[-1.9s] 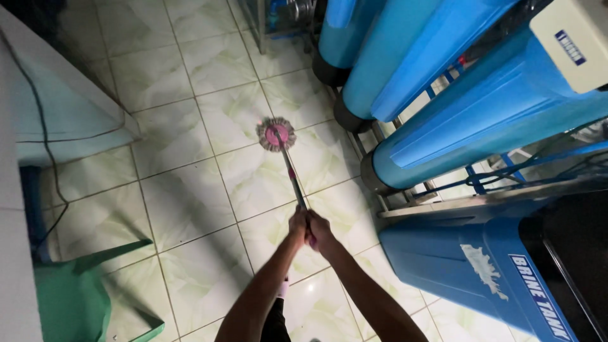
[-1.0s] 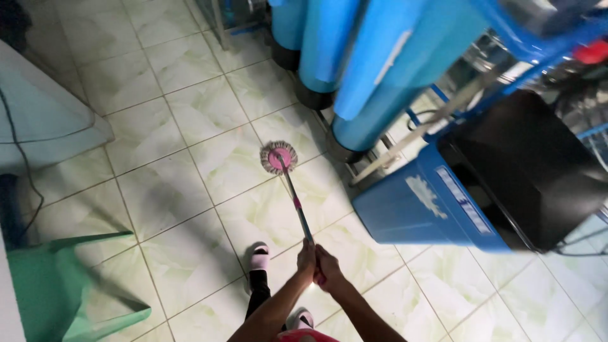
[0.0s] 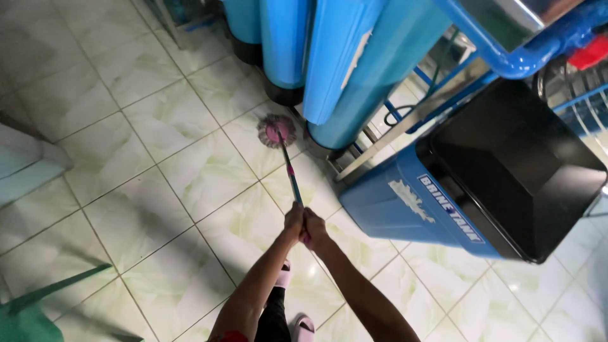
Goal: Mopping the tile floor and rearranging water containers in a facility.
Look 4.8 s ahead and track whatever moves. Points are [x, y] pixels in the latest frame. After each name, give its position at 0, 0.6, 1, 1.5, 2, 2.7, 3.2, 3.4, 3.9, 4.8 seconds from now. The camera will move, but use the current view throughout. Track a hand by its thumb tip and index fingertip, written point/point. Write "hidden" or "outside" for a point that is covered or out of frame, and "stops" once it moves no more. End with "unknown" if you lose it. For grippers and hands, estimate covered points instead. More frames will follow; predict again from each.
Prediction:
pink spin mop: [289, 165] [322, 236] [333, 239] [345, 267] [339, 311] outside outside outside outside outside
left hand: [298, 203]/[305, 212] [328, 295]/[322, 286] [335, 287]/[339, 286] [342, 315]/[346, 320] outside outside outside outside outside outside
right hand: [306, 211]/[301, 209] [334, 309]/[330, 300] [342, 305]/[339, 293] [351, 339]/[348, 324] outside outside outside outside outside outside

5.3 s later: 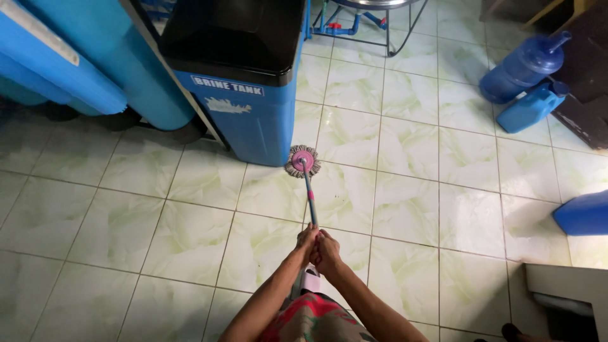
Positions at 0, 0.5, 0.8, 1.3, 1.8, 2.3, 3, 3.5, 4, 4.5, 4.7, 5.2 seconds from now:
pink spin mop: [310, 192] [311, 152] [315, 127] [313, 84] [326, 114] [290, 185] [206, 282] [184, 278] [216, 279] [165, 327] outside outside
left hand: [316, 225]/[320, 228] [320, 183]/[321, 187] [324, 159]/[325, 162] [322, 114]/[325, 122] [332, 146]/[336, 149] [301, 219]/[307, 220] [229, 300]/[236, 296] [237, 268]/[233, 265] [264, 250]/[262, 250] [212, 300]/[212, 295] [193, 317]/[193, 310] [142, 339]/[145, 330]
right hand: [320, 236]/[317, 228] [325, 190]/[323, 185] [329, 164]/[327, 161] [329, 111]/[322, 110] [333, 146]/[330, 147] [299, 220]/[297, 228] [231, 313]/[232, 321] [235, 267]/[234, 264] [262, 247]/[264, 250] [209, 302]/[211, 298] [190, 320]/[190, 315] outside

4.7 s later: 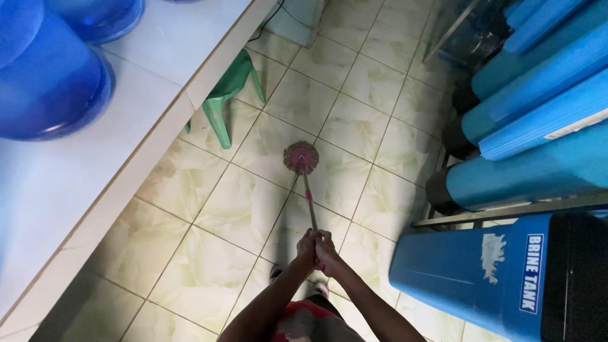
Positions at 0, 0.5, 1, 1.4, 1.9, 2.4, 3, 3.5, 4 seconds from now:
pink spin mop: [308, 191] [302, 149] [307, 94] [316, 68] [324, 32] [333, 43] outside [349, 1] [320, 47]
left hand: [313, 231]/[313, 227] [306, 183]/[309, 184] [308, 126]/[313, 130] [316, 102]/[322, 108] [325, 64]/[330, 74] [330, 64]/[336, 73] [347, 25]/[353, 31] [348, 29]/[354, 36] [327, 78]/[334, 84]
right hand: [317, 235]/[317, 232] [307, 184]/[307, 182] [310, 123]/[307, 123] [321, 95]/[320, 96] [326, 64]/[326, 67] [333, 76]/[331, 78] [353, 22]/[350, 25] [353, 24]/[348, 29] [334, 78]/[330, 80]

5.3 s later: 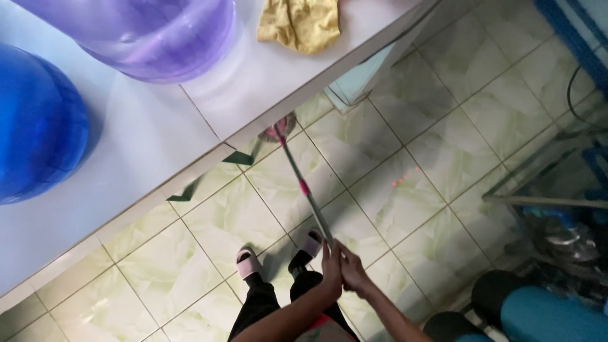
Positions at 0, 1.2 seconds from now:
pink spin mop: [302, 182] [264, 194]
left hand: [335, 239]/[325, 233] [279, 250]/[278, 240]
right hand: [337, 248]/[335, 235] [278, 259]/[277, 248]

